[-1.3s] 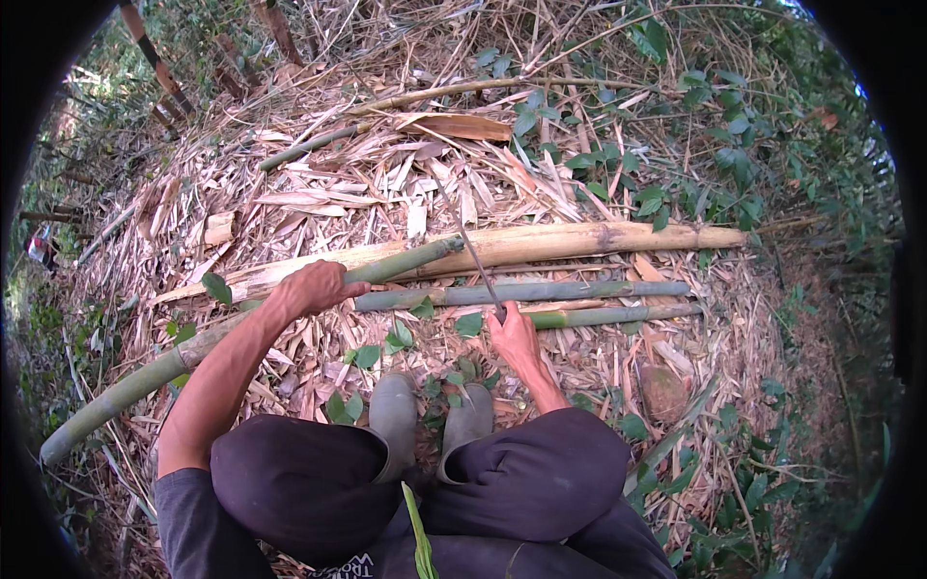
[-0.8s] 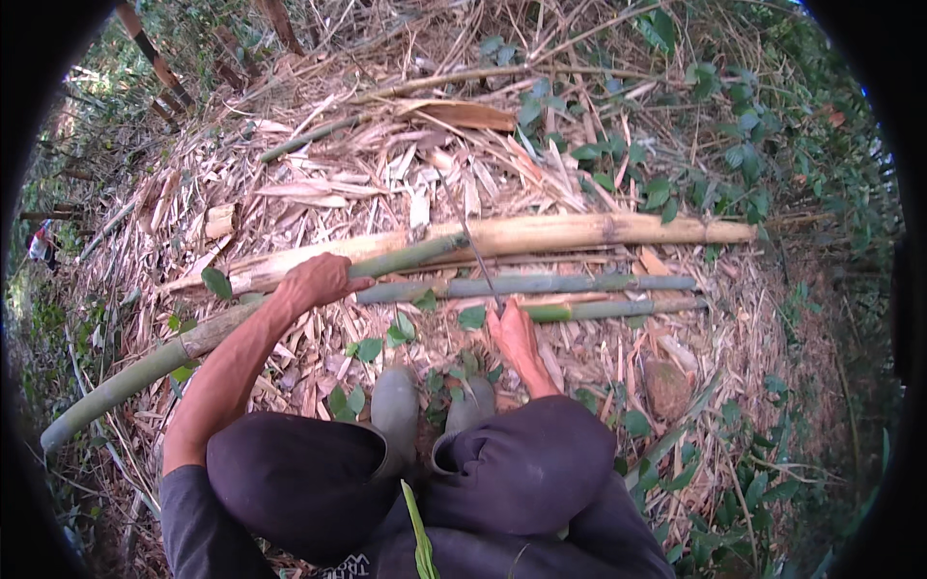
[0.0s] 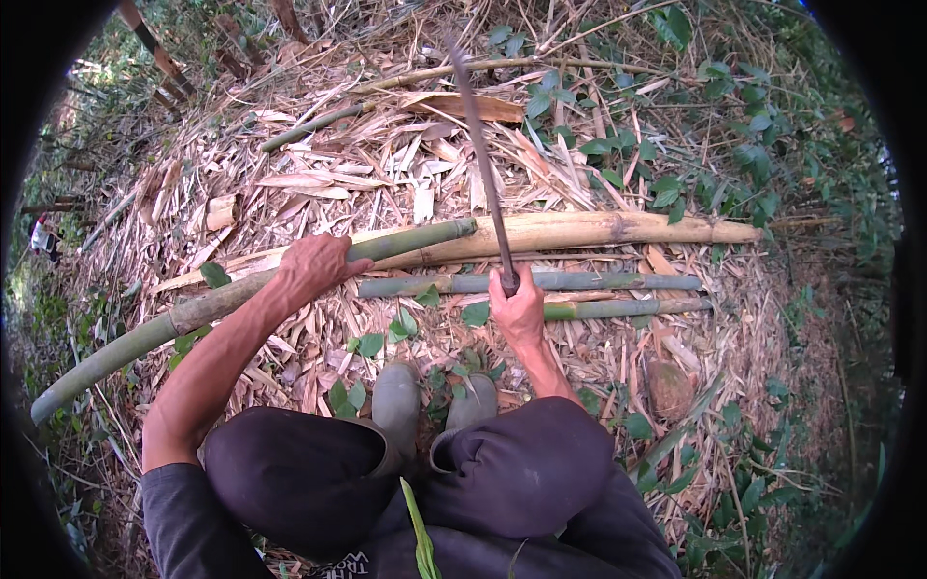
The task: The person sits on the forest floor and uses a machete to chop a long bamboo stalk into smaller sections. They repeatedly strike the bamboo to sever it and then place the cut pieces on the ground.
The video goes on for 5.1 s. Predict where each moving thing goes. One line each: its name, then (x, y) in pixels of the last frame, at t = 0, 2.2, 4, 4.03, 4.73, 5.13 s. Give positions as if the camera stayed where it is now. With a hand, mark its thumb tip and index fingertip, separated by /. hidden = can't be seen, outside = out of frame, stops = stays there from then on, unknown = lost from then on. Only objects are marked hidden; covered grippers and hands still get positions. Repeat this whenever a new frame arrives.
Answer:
long green bamboo pole: (226, 300) (250, 369) (228, 341) (230, 336) (264, 349) (297, 354)
machete with wooden handle: (488, 181) (488, 230) (483, 262) (483, 251) (481, 256) (472, 232)
left hand: (369, 263)/(334, 260) (378, 280)/(354, 290) (374, 268)/(339, 290) (373, 265)/(339, 287) (367, 270)/(344, 305) (365, 275)/(351, 301)
right hand: (493, 283)/(505, 279) (503, 313)/(511, 310) (493, 303)/(506, 301) (491, 301)/(503, 299) (489, 304)/(502, 308) (482, 303)/(495, 305)

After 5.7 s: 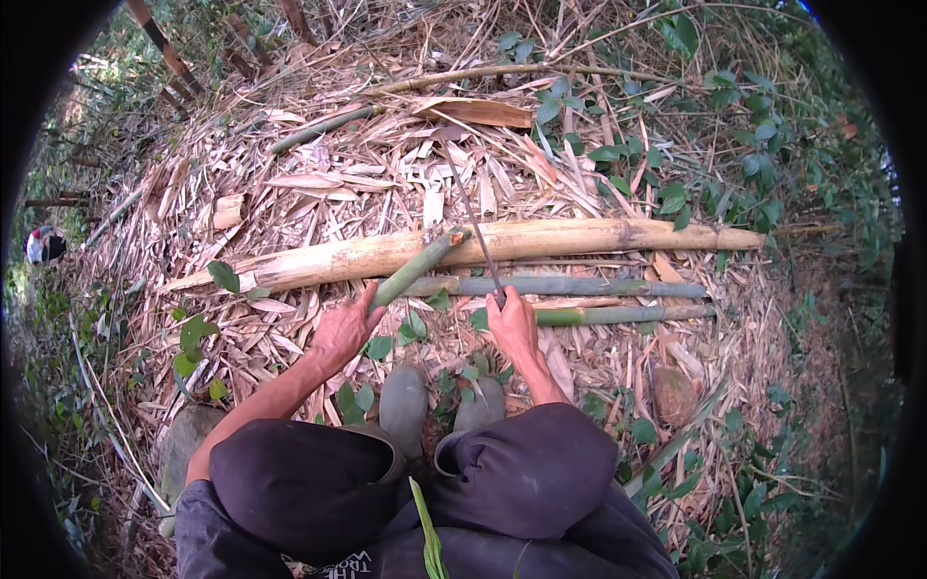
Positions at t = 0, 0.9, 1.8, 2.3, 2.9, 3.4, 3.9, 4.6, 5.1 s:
long green bamboo pole: (316, 368) (306, 374) (306, 373) (309, 371) (308, 372) (306, 372) (302, 371) (297, 368) (291, 360)
machete with wooden handle: (479, 234) (468, 204) (472, 255) (478, 269) (491, 173) (470, 237) (471, 260) (469, 257) (481, 184)
left hand: (384, 311)/(371, 281) (371, 308)/(360, 293) (366, 301)/(362, 309) (377, 309)/(358, 312) (368, 298)/(354, 320) (375, 302)/(358, 313) (369, 299)/(356, 316) (371, 294)/(356, 312) (368, 291)/(359, 300)
right hand: (491, 296)/(501, 294) (477, 285)/(487, 287) (485, 316)/(495, 318) (485, 313)/(496, 313) (479, 277)/(488, 275) (480, 302)/(491, 301) (478, 318)/(486, 322) (478, 322)/(486, 320) (478, 280)/(487, 279)

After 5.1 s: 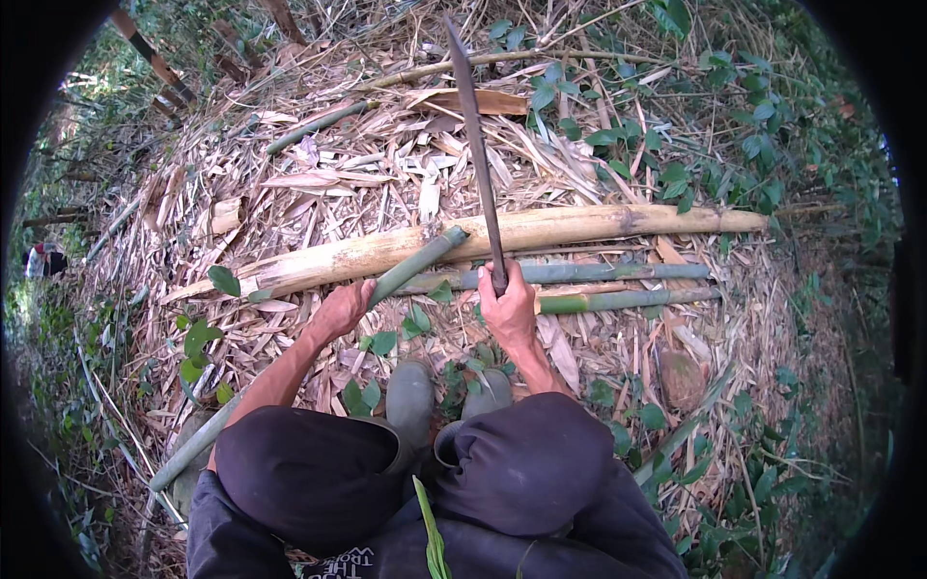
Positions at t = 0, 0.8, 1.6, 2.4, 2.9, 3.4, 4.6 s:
long green bamboo pole: (297, 358) (291, 355) (297, 363) (313, 355) (317, 348) (297, 347) (281, 339)
machete with wooden handle: (482, 174) (484, 226) (485, 253) (477, 244) (475, 241) (480, 249) (458, 190)
left hand: (373, 285)/(364, 295) (388, 293)/(365, 294) (391, 271)/(366, 301) (388, 276)/(375, 303) (383, 271)/(371, 299) (388, 286)/(372, 291) (370, 265)/(356, 294)
right hand: (483, 271)/(492, 269) (497, 299)/(505, 300) (499, 302)/(509, 301) (491, 303)/(500, 303) (495, 299)/(505, 300) (494, 311)/(504, 312) (483, 269)/(492, 273)

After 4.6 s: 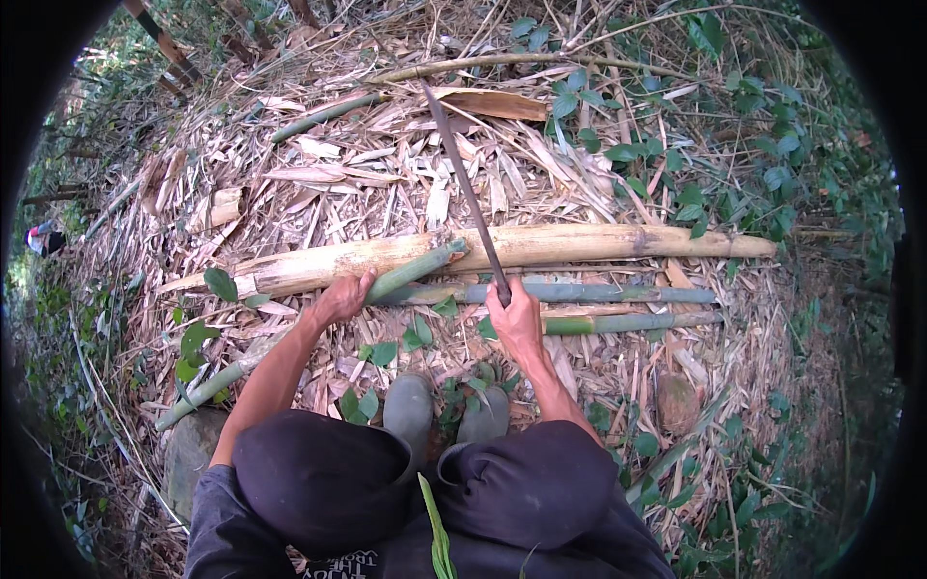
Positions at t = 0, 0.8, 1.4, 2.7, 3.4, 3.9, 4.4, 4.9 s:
long green bamboo pole: (278, 345) (285, 327) (290, 325) (277, 189) hidden (340, 264) (374, 292) (372, 295)
machete with wooden handle: (471, 203) (484, 203) (478, 216) (501, 255) (535, 296) (632, 281) (648, 301) (647, 307)
left hand: (373, 273)/(357, 300) (371, 277)/(361, 286) (371, 282)/(355, 289) (581, 176)/(477, 181) unknown
right hand: (491, 289)/(499, 293) (495, 295)/(501, 297) (493, 299)/(501, 303) (501, 314)/(506, 319) (534, 343)/(536, 350) (621, 301)/(601, 291) (629, 330)/(616, 312) (605, 332)/(604, 329)

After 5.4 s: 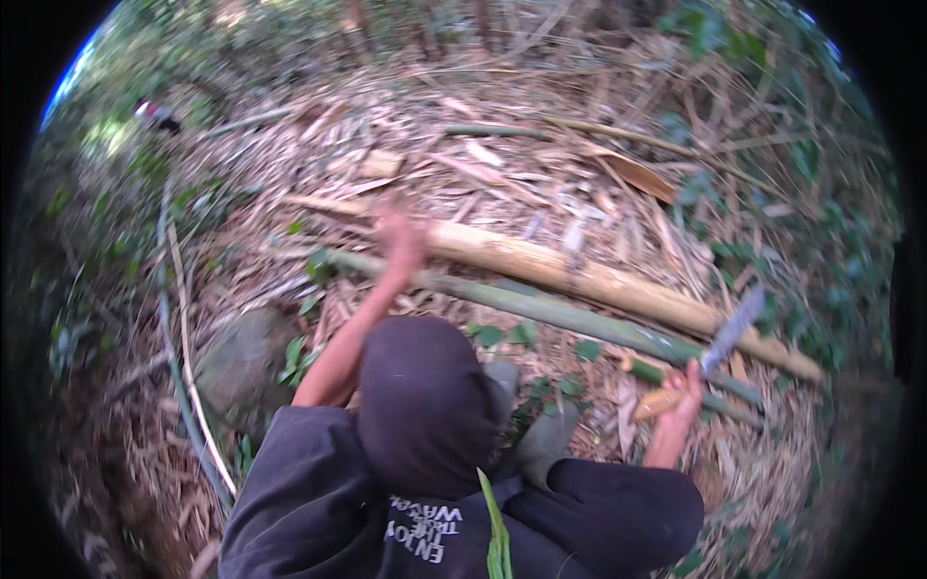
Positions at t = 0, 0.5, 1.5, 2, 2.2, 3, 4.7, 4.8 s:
long green bamboo pole: (524, 305) (485, 303) (476, 261) (488, 236) (462, 247) (426, 266) stops
machete with wooden handle: (718, 349) (713, 353) (679, 257) (601, 281) (584, 279) (559, 271) stops
left hand: (429, 216)/(410, 206) (622, 367)/(622, 337) (576, 296)/(569, 268) (604, 298)/(630, 257) (608, 305)/(624, 255) (577, 282)/(576, 258) (572, 272)/(560, 251) (572, 277)/(564, 254)
right hand: (695, 362)/(688, 367) (701, 368)/(690, 369) (683, 360)/(694, 353) (690, 364)/(711, 341) (691, 362)/(713, 334) (689, 329)/(698, 304) (691, 306)/(699, 301) (693, 307)/(700, 306)

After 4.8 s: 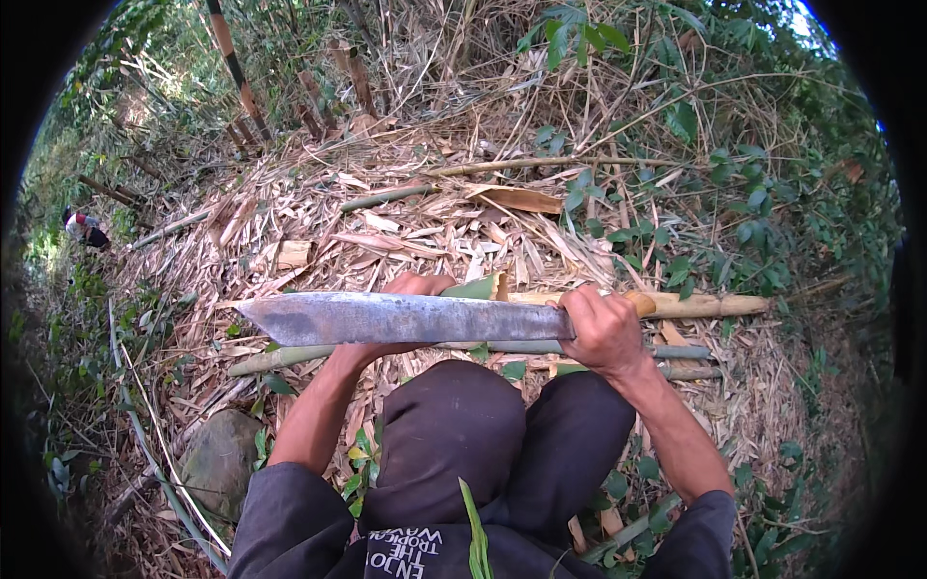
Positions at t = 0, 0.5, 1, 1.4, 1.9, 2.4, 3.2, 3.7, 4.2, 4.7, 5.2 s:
long green bamboo pole: (348, 336) (363, 327) (345, 329) (301, 329) (351, 316) (325, 316) (360, 316) (298, 306) (338, 330) (357, 318) (351, 316)
machete with wooden handle: (437, 320) (436, 325) (426, 314) (689, 312) (405, 316) (423, 342) (408, 320) (695, 331) (403, 302) (397, 329) (392, 339)
left hand: (454, 320)/(444, 303) (454, 318)/(441, 305) (439, 325)/(428, 306) (361, 346)/(354, 318) (436, 313)/(424, 293) (407, 322)/(391, 305) (442, 311)/(427, 295) (365, 311)/(355, 279) (433, 322)/(423, 304) (440, 312)/(427, 300) (434, 310)/(419, 300)
right hand: (568, 312)/(572, 309) (558, 298)/(566, 301) (540, 306)/(556, 320) (685, 322)/(691, 327) (528, 301)/(540, 300) (548, 304)/(553, 295) (535, 303)/(537, 296) (685, 320)/(689, 318) (533, 311)/(537, 296) (524, 310)/(522, 298) (522, 302)/(532, 305)

